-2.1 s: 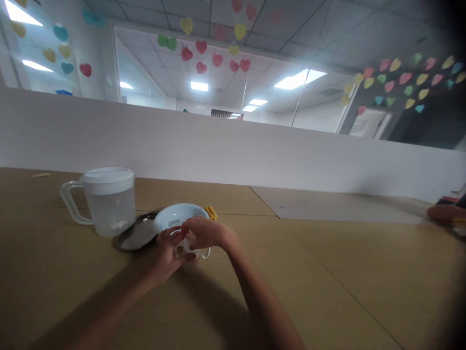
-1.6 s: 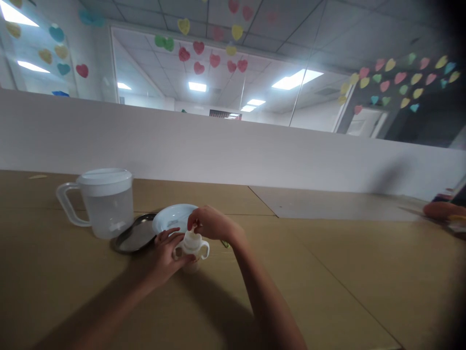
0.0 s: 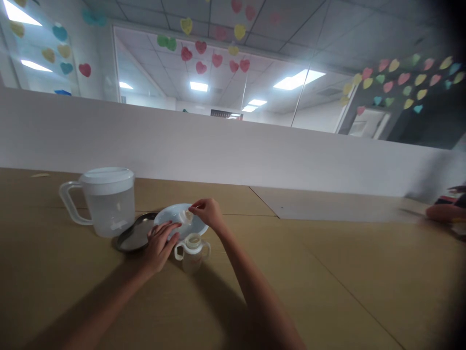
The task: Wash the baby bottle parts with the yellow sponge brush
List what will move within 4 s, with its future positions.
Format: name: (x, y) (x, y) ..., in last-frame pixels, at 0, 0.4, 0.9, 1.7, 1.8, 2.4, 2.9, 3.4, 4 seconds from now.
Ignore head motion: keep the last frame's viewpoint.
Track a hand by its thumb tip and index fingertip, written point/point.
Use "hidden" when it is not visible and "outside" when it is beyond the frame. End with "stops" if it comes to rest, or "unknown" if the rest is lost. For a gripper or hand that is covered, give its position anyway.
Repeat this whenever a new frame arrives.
clear silicone nipple: hidden hidden hidden (175, 224) (175, 222) (182, 215) (187, 210) hidden hidden
left hand: (177, 234)/(181, 226) (177, 234)/(182, 227) (173, 230)/(179, 225) (178, 235)/(173, 217) (176, 234)/(172, 217) (177, 236)/(175, 220) (171, 228)/(167, 214) (170, 230)/(170, 224) (164, 224)/(166, 218)
right hand: (190, 208)/(191, 208) (194, 208)/(194, 209) (213, 201)/(212, 202) (177, 223)/(175, 219) (176, 225)/(174, 220) (175, 224)/(178, 224) (189, 213)/(187, 208) (199, 224)/(199, 222) (209, 204)/(207, 205)

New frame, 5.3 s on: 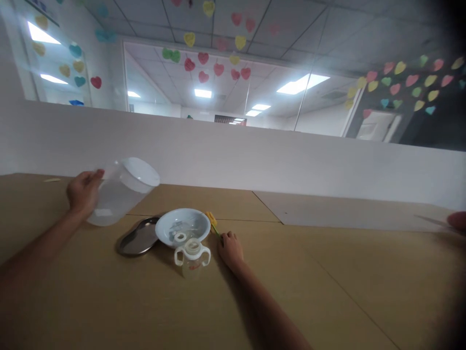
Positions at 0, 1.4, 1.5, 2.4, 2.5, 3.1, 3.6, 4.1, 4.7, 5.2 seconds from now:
translucent lidded pitcher: hidden (144, 207) (144, 206) (148, 200) (150, 202) (147, 206) (151, 205) (147, 202) (115, 204) (116, 206)

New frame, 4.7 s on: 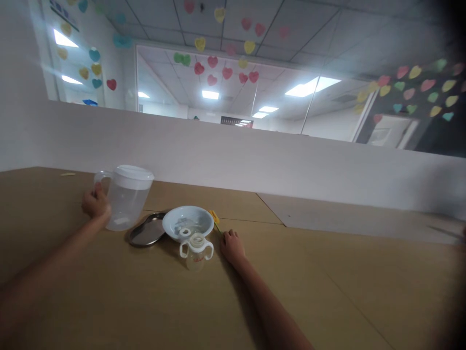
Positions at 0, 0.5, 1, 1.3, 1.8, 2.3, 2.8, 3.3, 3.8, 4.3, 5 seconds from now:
yellow sponge brush with green handle: (218, 226) (218, 226) (219, 228) (221, 226) (218, 213) (217, 214) (215, 215) (214, 214) (214, 213) (220, 212) (202, 221)
bottle straw with white end: hidden hidden hidden hidden hidden hidden hidden (200, 200) (200, 201) (200, 198) (200, 189)
left hand: (98, 185)/(101, 194) (94, 193)/(101, 196) (88, 198)/(101, 200) (91, 198)/(96, 201) (197, 219)/(196, 220) (201, 225)/(198, 226) (198, 209)/(195, 214) (199, 199)/(198, 205) (199, 196)/(197, 205) (199, 198)/(199, 200) (199, 191)/(200, 192)
right hand: (224, 239)/(223, 238) (224, 239)/(223, 238) (223, 237)/(222, 239) (225, 236)/(223, 238) (224, 228)/(221, 226) (222, 229)/(219, 227) (221, 230)/(218, 228) (219, 231)/(215, 226) (221, 229)/(218, 225) (226, 226)/(222, 225) (213, 236)/(210, 232)

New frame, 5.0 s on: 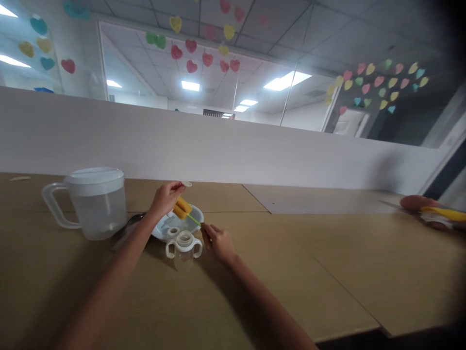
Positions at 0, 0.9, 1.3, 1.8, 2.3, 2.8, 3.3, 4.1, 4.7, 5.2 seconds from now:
yellow sponge brush with green handle: (191, 217) (198, 213) (201, 209) (204, 209) (202, 210) (201, 212) (208, 206) (203, 213) (199, 216) (202, 212)
bottle straw with white end: (186, 184) (184, 187) (181, 188) (143, 207) (136, 222) (129, 238) stops
clear bottle cap: hidden hidden hidden hidden hidden hidden (179, 196) (191, 199) (185, 203) (175, 190)
left hand: (185, 186)/(186, 187) (188, 191)/(182, 189) (182, 192)/(179, 191) (140, 211)/(140, 210) (145, 217)/(141, 218) (177, 211)/(176, 209) (180, 197)/(180, 190) (196, 205)/(193, 195) (192, 201)/(186, 199) (174, 187)/(170, 181)
right hand: (203, 231)/(199, 227) (209, 226)/(205, 222) (211, 222)/(207, 221) (213, 223)/(209, 221) (211, 224)/(207, 226) (211, 225)/(208, 227) (214, 222)/(211, 220) (211, 227)/(208, 234) stops

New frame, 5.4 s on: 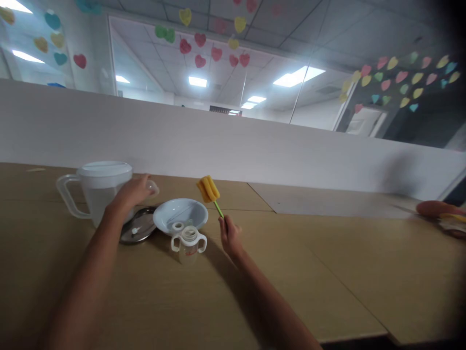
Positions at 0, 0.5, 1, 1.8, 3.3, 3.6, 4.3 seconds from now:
white screw ring: (178, 227) (178, 227) (178, 227) (178, 227) (178, 227) (178, 227) (189, 193)
clear bottle cap: (151, 189) (150, 209) stops
clear silicone nipple: hidden hidden hidden (188, 198) (139, 216) hidden hidden
left hand: (154, 190)/(153, 179) (148, 212)/(155, 206) (181, 207)/(183, 201) (196, 201)/(196, 200) (143, 219)/(139, 217) (149, 212)/(148, 207) (194, 187)/(194, 190)

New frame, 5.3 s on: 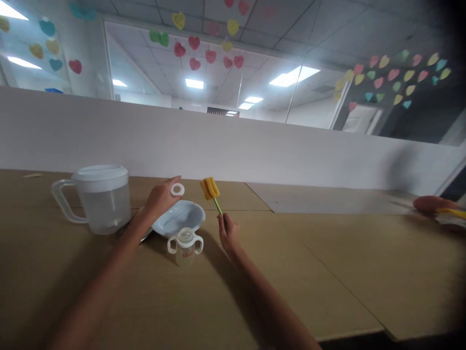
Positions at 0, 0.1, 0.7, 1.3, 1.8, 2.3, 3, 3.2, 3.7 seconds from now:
yellow sponge brush with green handle: (216, 201) (201, 208) (210, 203) (209, 204) (209, 203) (211, 202) (214, 175) (193, 163) (196, 194)
clear baby bottle with white handles: (185, 247) (185, 247) (185, 247) (185, 247) (185, 247) (188, 234) (177, 181) (165, 178) (180, 192)
white screw ring: (177, 190) (182, 192) (134, 215) (134, 220) (135, 225) (135, 225) (135, 225) (135, 225) hidden
left hand: (182, 194)/(182, 176) (186, 200)/(189, 178) (139, 215)/(136, 212) (142, 224)/(143, 220) (178, 204)/(177, 203) (186, 236)/(196, 219) (184, 184)/(176, 165) (172, 182)/(164, 162) (186, 201)/(189, 182)
right hand: (219, 217)/(216, 223) (211, 221)/(210, 227) (215, 219)/(214, 225) (215, 220)/(213, 225) (215, 220)/(213, 226) (216, 218)/(213, 225) (209, 180)/(204, 185) (203, 177)/(199, 179) (207, 197)/(207, 207)

